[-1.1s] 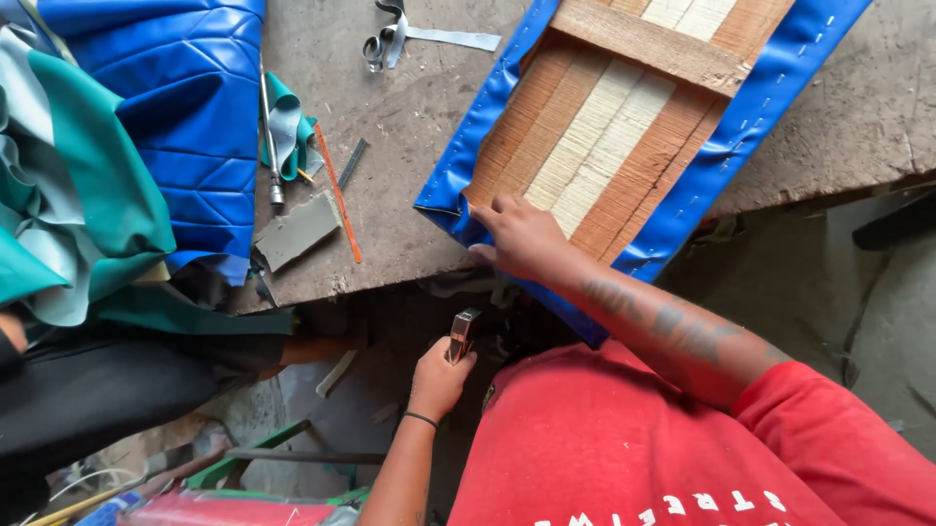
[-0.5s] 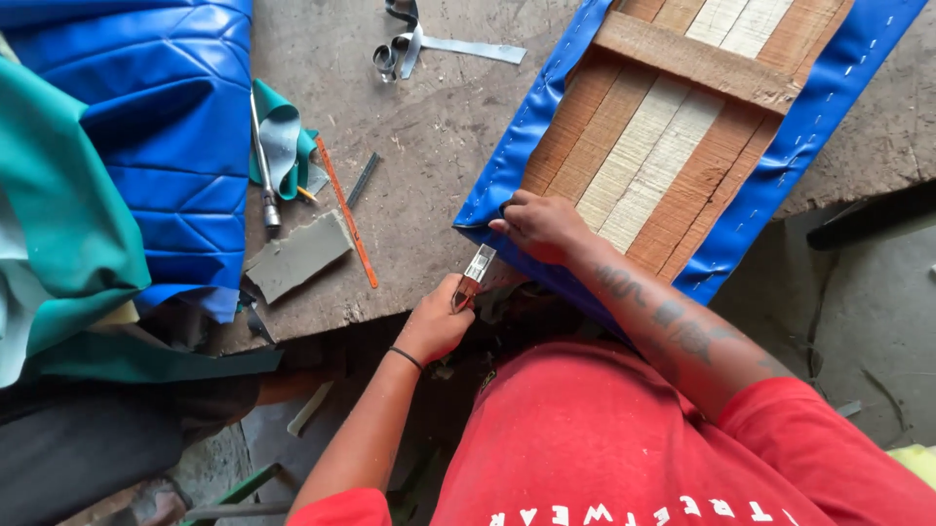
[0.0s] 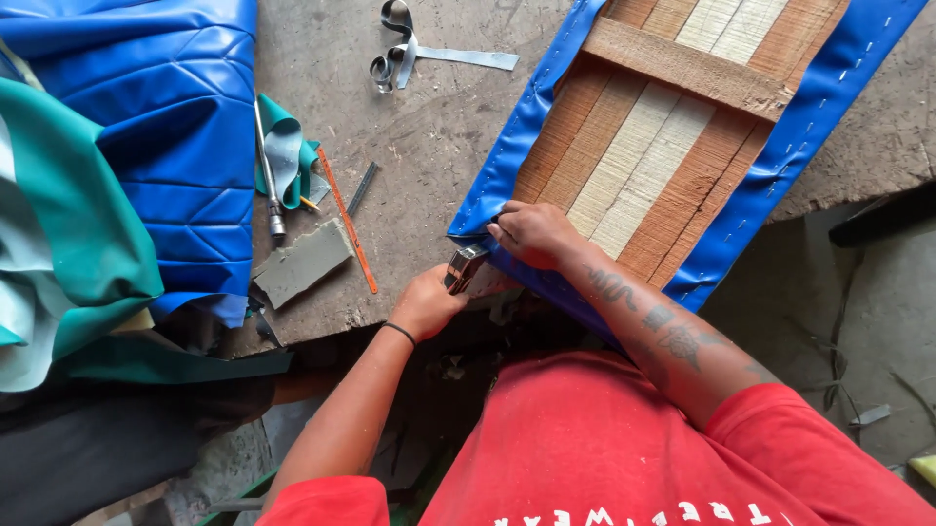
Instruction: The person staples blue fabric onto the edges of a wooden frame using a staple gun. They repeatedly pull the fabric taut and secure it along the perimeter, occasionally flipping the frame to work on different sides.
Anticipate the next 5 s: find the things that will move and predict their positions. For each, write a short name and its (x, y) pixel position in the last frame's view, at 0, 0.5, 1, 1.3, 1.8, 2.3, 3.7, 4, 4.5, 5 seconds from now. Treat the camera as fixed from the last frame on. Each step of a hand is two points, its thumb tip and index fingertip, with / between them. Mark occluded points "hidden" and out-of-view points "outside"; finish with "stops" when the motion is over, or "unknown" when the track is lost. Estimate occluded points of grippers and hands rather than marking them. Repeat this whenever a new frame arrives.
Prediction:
metal staple gun: (465, 266) (467, 266) (471, 256) (471, 277) (479, 278) (492, 283) (504, 281) (479, 294) (486, 297) (498, 284)
wooden frame with blue fabric cover: (661, 124) (663, 125) (671, 120) (671, 114) (673, 115) (674, 114) (669, 119) (666, 113) (654, 111) (667, 93)
left hand: (471, 298)/(462, 292) (469, 299)/(474, 278) (477, 283)/(470, 281) (476, 317)/(478, 303) (479, 312)/(482, 297) (493, 313)/(491, 300) (509, 305)/(504, 302) (490, 315)/(486, 307) (498, 317)/(486, 309) (509, 309)/(503, 304)
right hand: (488, 231)/(513, 236) (489, 229)/(505, 228) (491, 226)/(497, 223) (488, 224)/(494, 220) (488, 225)/(489, 222) (490, 220)/(490, 217) (490, 219)/(494, 218) (488, 214)/(492, 212) stops

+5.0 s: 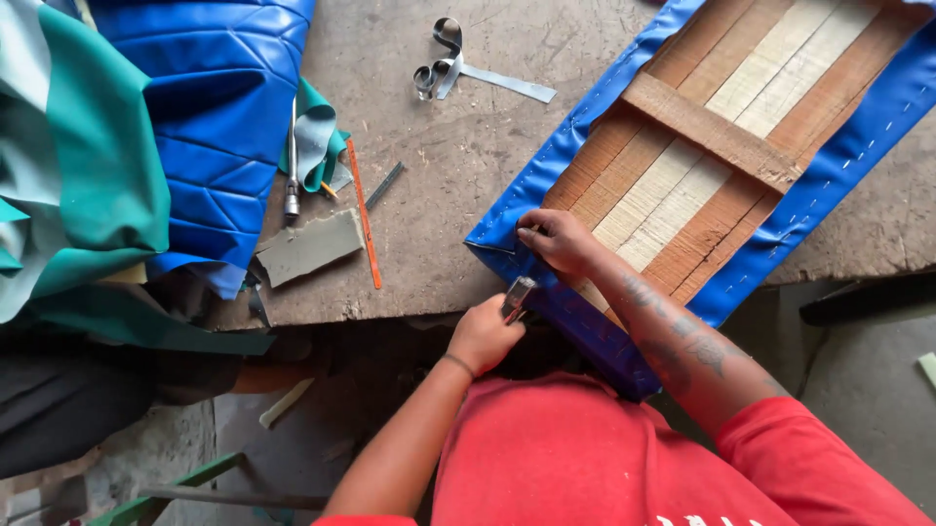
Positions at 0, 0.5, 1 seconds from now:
metal staple gun: (515, 300) (367, 260) (358, 266)
wooden frame with blue fabric cover: (699, 153) (691, 150) (677, 158)
left hand: (519, 326)/(512, 320) (399, 286)/(386, 266) (451, 216)/(442, 191)
right hand: (518, 231)/(514, 228) (751, 226)/(739, 183) (669, 257)/(671, 274)

